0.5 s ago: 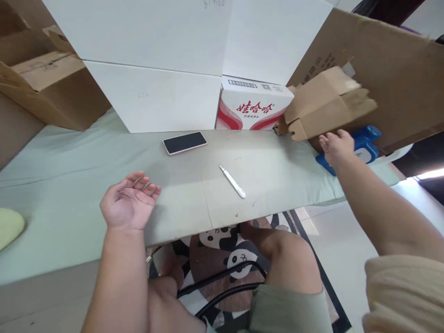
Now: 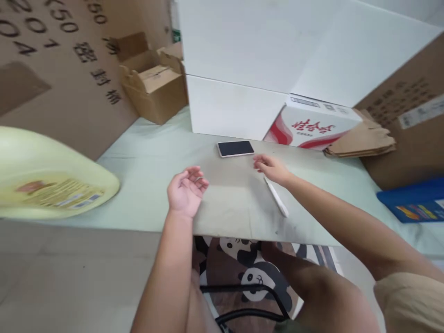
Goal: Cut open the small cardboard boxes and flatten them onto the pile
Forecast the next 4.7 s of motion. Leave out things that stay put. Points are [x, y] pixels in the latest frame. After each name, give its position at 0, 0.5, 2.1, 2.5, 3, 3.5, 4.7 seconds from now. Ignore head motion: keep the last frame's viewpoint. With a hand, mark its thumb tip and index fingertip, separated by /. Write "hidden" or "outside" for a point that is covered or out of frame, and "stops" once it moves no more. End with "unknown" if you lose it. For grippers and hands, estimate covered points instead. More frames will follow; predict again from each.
small brown cardboard box: [156, 88] [152, 97] [252, 194] [251, 201] [238, 185] [242, 177] [226, 163]
left hand: [187, 172]/[194, 170] [163, 171]/[171, 170] [193, 169]/[203, 178] [225, 179]/[225, 170] [192, 168]/[196, 166] [211, 194]/[216, 180] [203, 173]/[211, 166]
right hand: [255, 165]/[253, 162] [141, 110]/[137, 103] [296, 220]/[292, 213] [283, 223]/[271, 210] [287, 211]/[267, 190] [278, 225]/[283, 191] [285, 206]/[273, 200]

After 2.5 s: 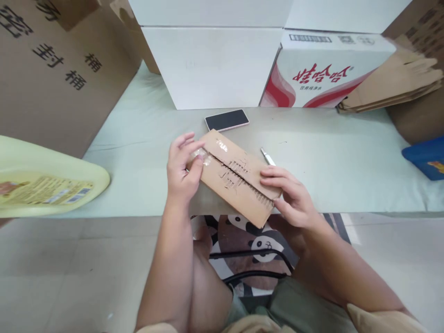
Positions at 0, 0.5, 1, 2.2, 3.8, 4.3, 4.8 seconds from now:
small brown cardboard box: [236, 178] [221, 162] [218, 152] [204, 137] [196, 131] [230, 137] [261, 142]
white utility knife: [268, 158] hidden hidden [268, 172] [272, 185] [286, 156] hidden
left hand: [204, 156]/[204, 146] [167, 149]/[173, 146] [185, 176]/[199, 159] [177, 153]/[190, 144] [172, 151]/[186, 139] unknown
right hand: [273, 198]/[261, 185] [278, 184]/[258, 164] [267, 201]/[271, 162] [279, 179]/[266, 174] [285, 189]/[271, 188] [289, 166]/[286, 161] [295, 176]/[298, 146]

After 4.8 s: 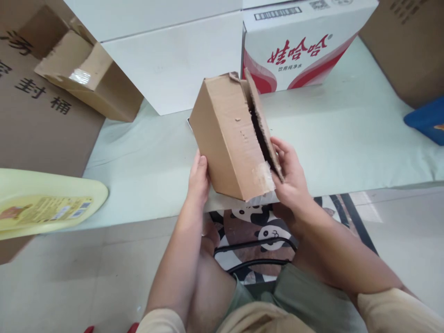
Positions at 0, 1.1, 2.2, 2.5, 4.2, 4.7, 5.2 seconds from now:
small brown cardboard box: [234, 137] [210, 138] [224, 137] [228, 136] [220, 158] [218, 156] [217, 155]
left hand: [204, 154]/[206, 144] [186, 157]/[188, 151] [209, 169]/[198, 155] [213, 169]/[202, 154] unknown
right hand: [263, 168]/[269, 136] [245, 178]/[244, 151] [254, 166]/[274, 130] [254, 163]/[277, 130] [294, 136]/[287, 137] unknown

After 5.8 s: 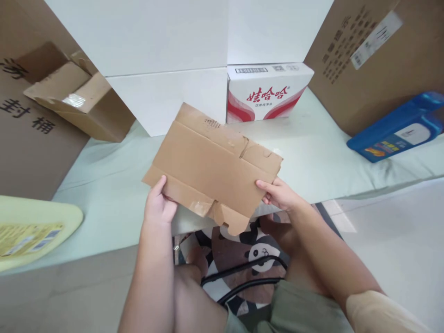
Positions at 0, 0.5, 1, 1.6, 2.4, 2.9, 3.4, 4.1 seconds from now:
small brown cardboard box: [214, 168] [361, 110] [312, 99] stops
small brown cardboard box: [82, 102] [82, 102] [82, 102] [92, 110] [160, 185] [193, 193] [197, 181] [198, 182]
left hand: [167, 176]/[167, 172] [174, 179]/[176, 176] [168, 178]/[170, 177] [111, 196]/[115, 198] [70, 213]/[74, 211] [114, 185]/[128, 179] [121, 189]/[141, 187] [152, 184]/[158, 175]
right hand: [254, 182]/[256, 187] [354, 151]/[358, 156] [290, 129]/[287, 124] [100, 144]/[95, 138] [193, 215]/[190, 213] [231, 209]/[233, 204] [224, 193]/[224, 161] [240, 182]/[235, 178]

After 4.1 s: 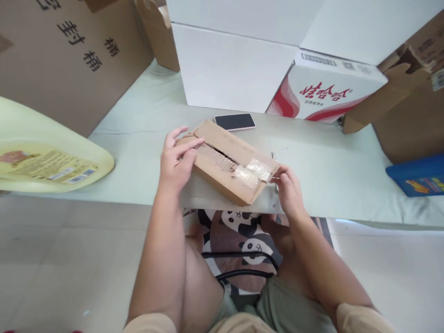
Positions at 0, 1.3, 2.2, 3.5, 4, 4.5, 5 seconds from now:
small brown cardboard box: [229, 162] [331, 196] [248, 146] [244, 147] [243, 148] [270, 151] [302, 155]
white utility knife: [273, 157] hidden [282, 179] [278, 185] [272, 184] [283, 177] [288, 174]
left hand: [194, 149]/[201, 142] [244, 243]/[230, 217] [208, 169]/[213, 159] [210, 167]/[211, 158] [212, 167]/[213, 158] unknown
right hand: [279, 173]/[270, 169] [332, 227]/[289, 175] [297, 186]/[287, 189] [290, 193]/[273, 190] [286, 194]/[269, 191] [296, 187]/[281, 183] [305, 191]/[292, 163]

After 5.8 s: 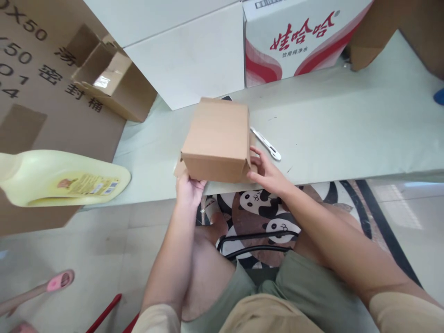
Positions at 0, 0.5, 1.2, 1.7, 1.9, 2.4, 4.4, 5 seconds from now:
small brown cardboard box: [216, 141] [231, 135] [234, 150] [230, 166] [219, 152] [303, 100] hidden hidden
left hand: [192, 165]/[191, 160] [201, 159]/[202, 154] [192, 163]/[191, 169] unknown
right hand: [245, 172]/[247, 145] [254, 167]/[259, 146] [285, 140]/[272, 138] [284, 144]/[277, 145] [275, 149]/[285, 133] [363, 137]/[359, 137] unknown

